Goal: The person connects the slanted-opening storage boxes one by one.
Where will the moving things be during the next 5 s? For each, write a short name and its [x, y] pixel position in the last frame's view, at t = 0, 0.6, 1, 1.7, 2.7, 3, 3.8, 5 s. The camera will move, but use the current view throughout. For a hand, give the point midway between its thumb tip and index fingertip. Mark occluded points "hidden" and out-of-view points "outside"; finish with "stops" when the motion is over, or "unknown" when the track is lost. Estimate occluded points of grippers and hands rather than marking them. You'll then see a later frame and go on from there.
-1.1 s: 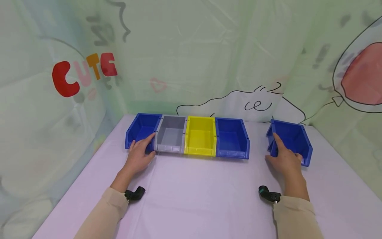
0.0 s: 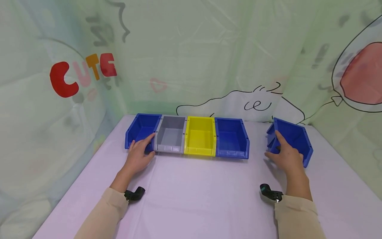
blue plastic storage bin: [290, 142] [289, 138] [286, 134] [278, 130] [268, 130] stops
right hand: [279, 142] [278, 139] [276, 137] [269, 134] [261, 135] [260, 136] stops

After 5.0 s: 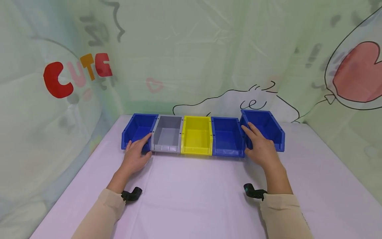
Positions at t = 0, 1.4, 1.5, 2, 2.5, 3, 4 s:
blue plastic storage bin: [263, 131] [261, 133] [261, 133] [261, 134] [261, 134] [261, 134] [260, 138]
right hand: [253, 137] [253, 139] [253, 139] [253, 140] [253, 140] [253, 142] [251, 146]

